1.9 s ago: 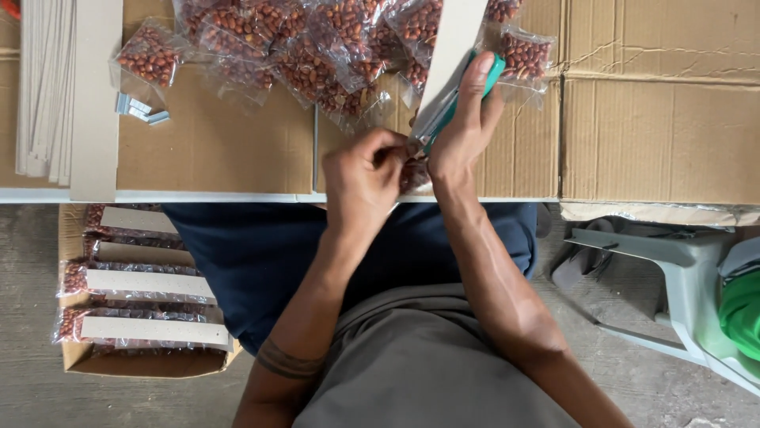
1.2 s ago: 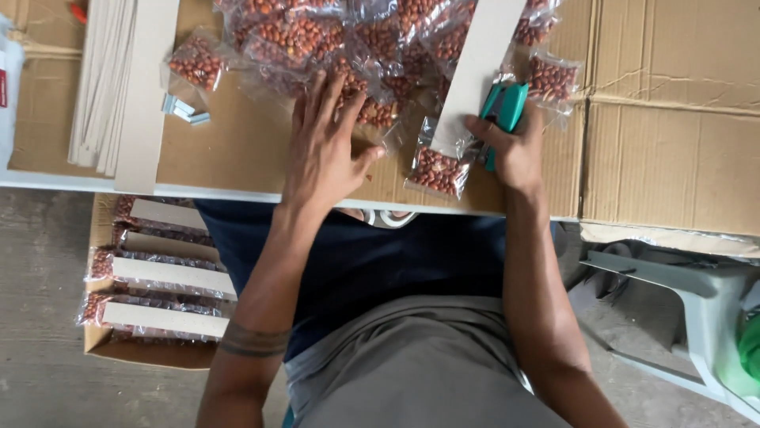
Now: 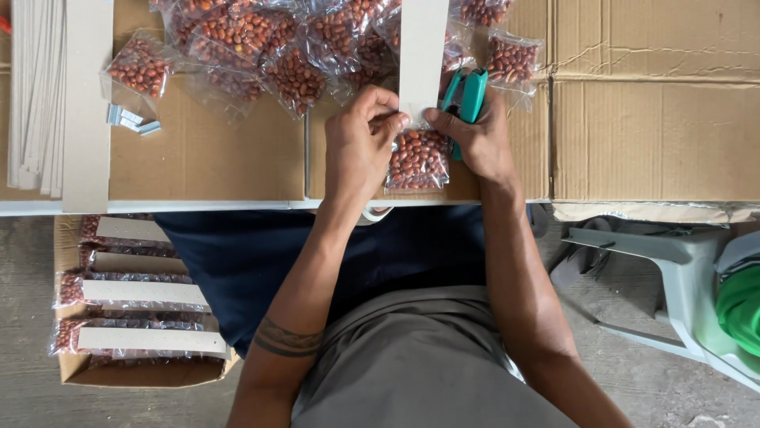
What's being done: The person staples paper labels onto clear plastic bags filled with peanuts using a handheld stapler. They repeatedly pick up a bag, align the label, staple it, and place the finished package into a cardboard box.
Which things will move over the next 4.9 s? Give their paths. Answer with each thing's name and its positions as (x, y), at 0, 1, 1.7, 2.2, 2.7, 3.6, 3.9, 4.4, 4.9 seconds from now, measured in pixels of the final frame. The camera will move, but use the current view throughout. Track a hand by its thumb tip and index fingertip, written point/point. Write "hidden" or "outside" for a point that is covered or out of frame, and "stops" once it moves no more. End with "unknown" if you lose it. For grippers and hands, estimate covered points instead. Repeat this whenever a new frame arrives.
teal stapler: (467, 103) (685, 178) (477, 79) (470, 76) (487, 50) (540, 80) (515, 67) stops
cardboard label strip: (422, 59) (733, 69) (440, 43) (421, 43) (451, 40) (519, 13) (470, 14) (471, 22) (472, 20)
clear bag of peanuts: (417, 181) (549, 232) (413, 172) (421, 176) (429, 174) (458, 178) (446, 178) stops
clear bag of peanuts: (419, 152) (572, 209) (418, 155) (421, 161) (432, 158) (462, 163) (451, 162) (449, 158) (449, 155)
clear bag of peanuts: (513, 62) (505, 98) (425, 132) (422, 132) (436, 135) (472, 137) (456, 140) (451, 140) (450, 140)
clear bag of peanuts: hidden hidden hidden hidden hidden (428, 35) (412, 94) (437, 97) (455, 106)
left hand: (408, 119)/(400, 110) (496, 193)/(507, 118) (422, 96)/(405, 76) (415, 102)/(405, 90) (425, 105)/(425, 106) (429, 65)/(433, 34) (397, 66)/(404, 53) (405, 52)/(422, 34) (407, 58)/(412, 58)
right hand: (425, 112)/(451, 116) (642, 157)/(679, 158) (434, 88)/(450, 82) (427, 77)/(443, 79) (527, 4)/(490, 16) (504, 82)/(520, 62) (473, 72)/(489, 59) (474, 71)/(489, 57) (483, 73)/(497, 55)

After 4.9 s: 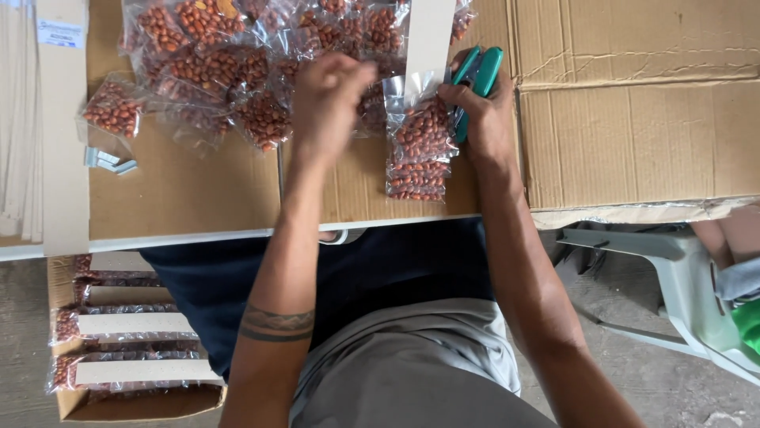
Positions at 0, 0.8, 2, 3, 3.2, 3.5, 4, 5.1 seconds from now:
teal stapler: (477, 81) (502, 53) (468, 55) (485, 56) (484, 55) (479, 51) (457, 29) (472, 35)
cardboard label strip: (429, 42) (441, 36) (431, 41) (435, 43) (434, 39) (443, 44) (418, 23) (430, 16)
clear bag of peanuts: (419, 158) (422, 151) (423, 168) (426, 167) (426, 166) (429, 167) (427, 172) (426, 163)
clear bag of peanuts: (422, 125) (424, 122) (424, 132) (428, 148) (428, 146) (431, 150) (428, 154) (427, 147)
clear bag of peanuts: hidden hidden (347, 160) (435, 108) (433, 107) (438, 113) (423, 113) (427, 127)
clear bag of peanuts: hidden hidden hidden hidden hidden hidden (262, 61) (428, 88)
left hand: (369, 82)/(374, 82) (408, 99)/(410, 92) (351, 154)/(350, 145) (420, 73)/(413, 65) (418, 74)/(412, 65) (414, 89)/(417, 78) (308, 55)/(284, 15) (424, 48)/(411, 26)
right hand: (445, 92)/(457, 73) (533, 18)/(500, 18) (425, 73)/(443, 70) (449, 68)/(461, 47) (445, 65)/(457, 48) outside (424, 54)/(446, 42) (434, 56)/(446, 34)

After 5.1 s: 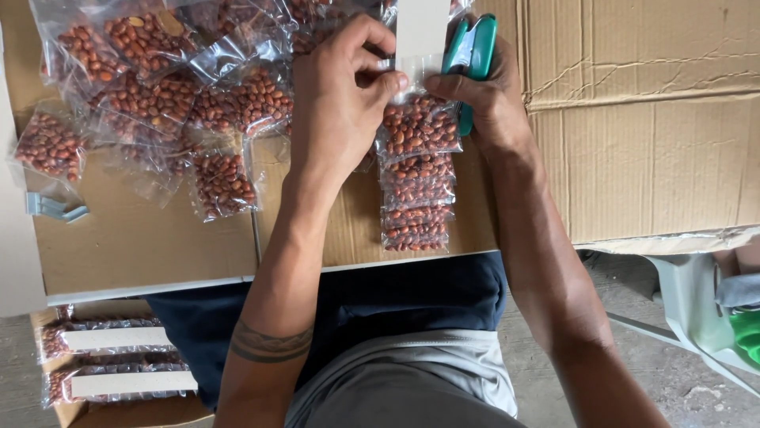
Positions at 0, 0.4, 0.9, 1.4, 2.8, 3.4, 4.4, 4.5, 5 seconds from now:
teal stapler: (473, 59) (477, 55) (452, 24) (469, 36) (486, 7) (452, 18) outside outside outside
cardboard label strip: (420, 38) (426, 52) (391, 25) outside (410, 6) outside outside (428, 1) (430, 8)
clear bag of peanuts: (414, 239) (411, 243) (432, 238) (430, 234) (462, 232) (413, 247) (414, 256) (413, 253) (430, 270)
clear bag of peanuts: (416, 222) (413, 228) (429, 221) (430, 219) (456, 214) (410, 230) (413, 236) (412, 236) (430, 252)
clear bag of peanuts: (417, 212) (414, 216) (428, 209) (429, 205) (451, 199) (409, 217) (412, 222) (411, 222) (431, 237)
clear bag of peanuts: (418, 194) (414, 200) (425, 192) (426, 187) (447, 184) (406, 198) (411, 204) (409, 204) (429, 216)
clear bag of peanuts: (418, 170) (415, 178) (420, 171) (424, 167) (440, 161) (403, 179) (410, 186) (408, 187) (427, 199)
clear bag of peanuts: (419, 124) (416, 134) (405, 130) (418, 145) (432, 138) (399, 163) (408, 165) (407, 165) (424, 173)
clear bag of peanuts: hidden hidden (215, 64) (409, 108) (423, 107) hidden (408, 145) (407, 144) (424, 154)
clear bag of peanuts: (223, 183) (223, 183) (223, 183) (223, 183) (165, 213) (364, 141) (405, 101) (401, 109) (410, 125)
left hand: (413, 77)/(396, 56) (411, 85)/(403, 61) (264, 64)/(227, 32) (409, 80)/(390, 57) (322, 152)/(269, 118) (370, 88)/(362, 73) (410, 41)/(391, 34) (417, 39)/(396, 36) (407, 58)/(379, 41)
right hand: (426, 83)/(441, 55) outside (412, 53)/(426, 30) (447, 20)/(437, 11) (427, 34)/(448, 6) (430, 11)/outside outside outside (438, 20)/outside

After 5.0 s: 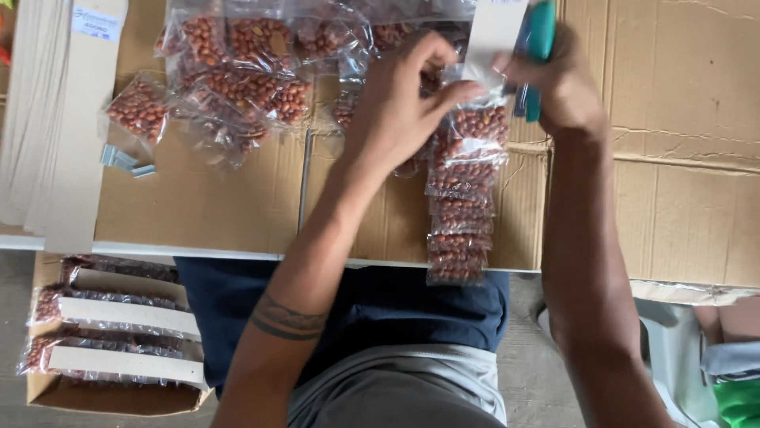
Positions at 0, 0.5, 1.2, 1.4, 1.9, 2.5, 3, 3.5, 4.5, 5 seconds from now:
teal stapler: (536, 50) (461, 61) (464, 73) (461, 69) (489, 32) (468, 53) (479, 52) (484, 51) (535, 16) (555, 20)
cardboard label strip: (492, 50) (423, 54) (420, 35) (415, 45) (431, 46) (426, 47) (436, 45) (440, 29) (458, 22) (472, 20)
clear bag of peanuts: (455, 271) (425, 282) (430, 285) (432, 284) (430, 286) (436, 296) (432, 292) (430, 297) (447, 291) (444, 282)
clear bag of peanuts: (457, 254) (425, 264) (429, 267) (430, 267) (428, 269) (435, 278) (433, 275) (430, 280) (446, 276) (444, 268)
clear bag of peanuts: (460, 241) (425, 247) (428, 253) (429, 252) (427, 254) (435, 262) (434, 259) (431, 263) (446, 262) (442, 254)
clear bag of peanuts: (461, 222) (424, 227) (425, 231) (427, 231) (425, 234) (435, 241) (433, 237) (430, 242) (445, 245) (442, 238)
clear bag of peanuts: (461, 207) (421, 209) (423, 215) (424, 215) (423, 219) (431, 222) (431, 220) (428, 223) (443, 229) (441, 223)
clear bag of peanuts: (462, 184) (417, 185) (419, 194) (419, 193) (420, 196) (428, 200) (428, 198) (426, 203) (440, 208) (440, 204)
clear bag of peanuts: (464, 168) (418, 170) (417, 178) (417, 179) (419, 181) (427, 185) (427, 182) (426, 186) (440, 190) (440, 186)
clear bag of peanuts: (473, 131) (416, 137) (418, 160) (418, 158) (421, 161) (424, 168) (429, 164) (429, 167) (440, 172) (444, 170)
clear bag of peanuts: (348, 114) (292, 173) (425, 122) (419, 121) (424, 123) (423, 131) (430, 128) (430, 149) (442, 153) (447, 154)
clear bag of peanuts: hidden (304, 162) (304, 162) (304, 162) (304, 162) (281, 181) (283, 227) (445, 100) (448, 107) (458, 108)
left hand: (466, 85)/(446, 68) (308, 180)/(306, 166) (425, 80)/(387, 21) (408, 79)/(400, 66) (419, 83)/(408, 76) (353, 186)/(329, 148) (263, 218)/(268, 219) (425, 73)/(414, 60) (442, 66)/(427, 57) (454, 61)/(441, 52)
right hand: (497, 60)/(492, 33) (414, 80)/(417, 44) (431, 74)/(432, 59) (428, 71)/(432, 59) outside (421, 68)/(429, 51) (441, 60)/(448, 33) (447, 56)/(452, 37) outside outside

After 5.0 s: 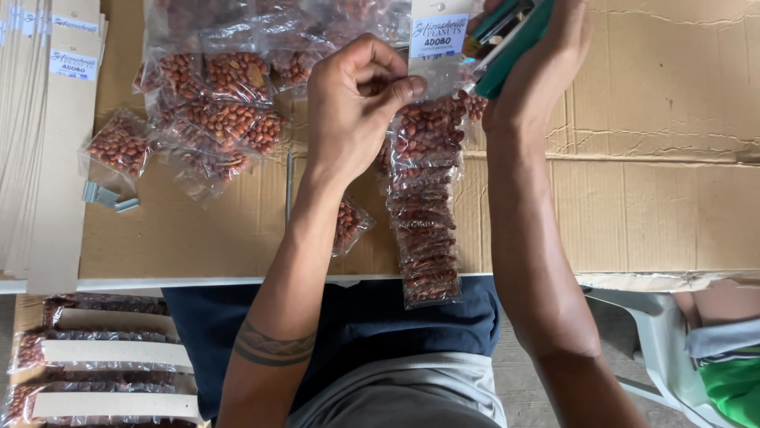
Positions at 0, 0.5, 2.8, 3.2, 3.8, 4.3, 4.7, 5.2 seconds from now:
teal stapler: (511, 43) hidden hidden hidden (355, 333) (353, 339) (385, 337) (411, 292)
cardboard label strip: (437, 45) (480, 44) hidden hidden hidden (114, 419) stops
cardboard label strip: (64, 155) (64, 155) (64, 155) (64, 155) (64, 155) (64, 155) (85, 155) (11, 116)
clear bag of peanuts: (431, 292) (434, 311) (405, 299) (403, 313) hidden hidden hidden hidden
clear bag of peanuts: (430, 278) (434, 296) (407, 282) (404, 296) hidden hidden hidden hidden
clear bag of peanuts: (427, 265) (434, 282) (409, 269) (404, 281) hidden hidden hidden hidden
clear bag of peanuts: (426, 250) (433, 267) (412, 250) (405, 261) hidden hidden hidden hidden
clear bag of peanuts: (424, 235) (433, 251) (413, 226) (405, 243) hidden hidden hidden hidden
clear bag of peanuts: (422, 216) (435, 235) hidden hidden hidden hidden hidden hidden
clear bag of peanuts: (420, 200) (436, 218) hidden hidden hidden hidden hidden hidden
clear bag of peanuts: (422, 184) (440, 200) hidden hidden hidden hidden hidden hidden
clear bag of peanuts: (424, 169) (445, 183) hidden hidden hidden hidden hidden hidden
clear bag of peanuts: (427, 128) (456, 146) (415, 127) (404, 132) hidden hidden hidden hidden
left hand: (423, 83)/(410, 75) (452, 106)/(441, 104) (421, 203)/(427, 135) (422, 228)/(378, 134) unknown

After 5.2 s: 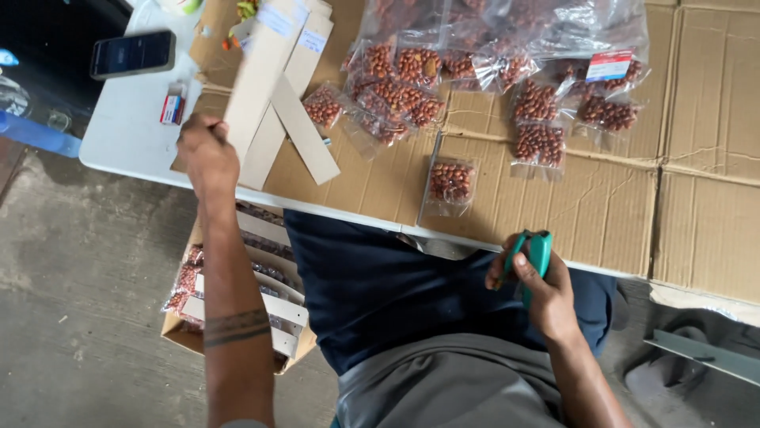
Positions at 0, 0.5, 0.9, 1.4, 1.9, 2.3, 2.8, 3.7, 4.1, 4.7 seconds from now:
teal stapler: (531, 259) (512, 231) (597, 218) (567, 180) (557, 187) (581, 191) (583, 184) (568, 171) (571, 162) (572, 164)
cardboard label strip: (259, 77) (311, 97) (590, 139) (542, 133) (523, 138) (518, 132) (569, 139) (542, 118) (534, 133) (531, 134)
clear bag of peanuts: (450, 184) (450, 184) (449, 216) (511, 232) (502, 231) (502, 224) (523, 233) (510, 222) (514, 221) (511, 232)
clear bag of peanuts: hidden hidden hidden hidden hidden hidden hidden (468, 147) (483, 187) (514, 203)
left hand: (220, 122)/(223, 123) (308, 160)/(310, 155) (450, 245)/(466, 218) (514, 209)/(506, 198) (502, 202)/(496, 195) (502, 201)/(496, 199) (521, 208)/(525, 211) (465, 167)/(460, 137) (486, 179)/(476, 180) (509, 153)/(502, 162)
right hand: (516, 251)/(502, 243) (488, 222)/(482, 213) (560, 215)/(574, 217) (528, 182)/(542, 184) (510, 201)/(530, 184) (571, 174)/(567, 166) (620, 167)/(594, 142) (534, 177)/(548, 172) (532, 172)/(547, 167) (530, 169)/(546, 171)

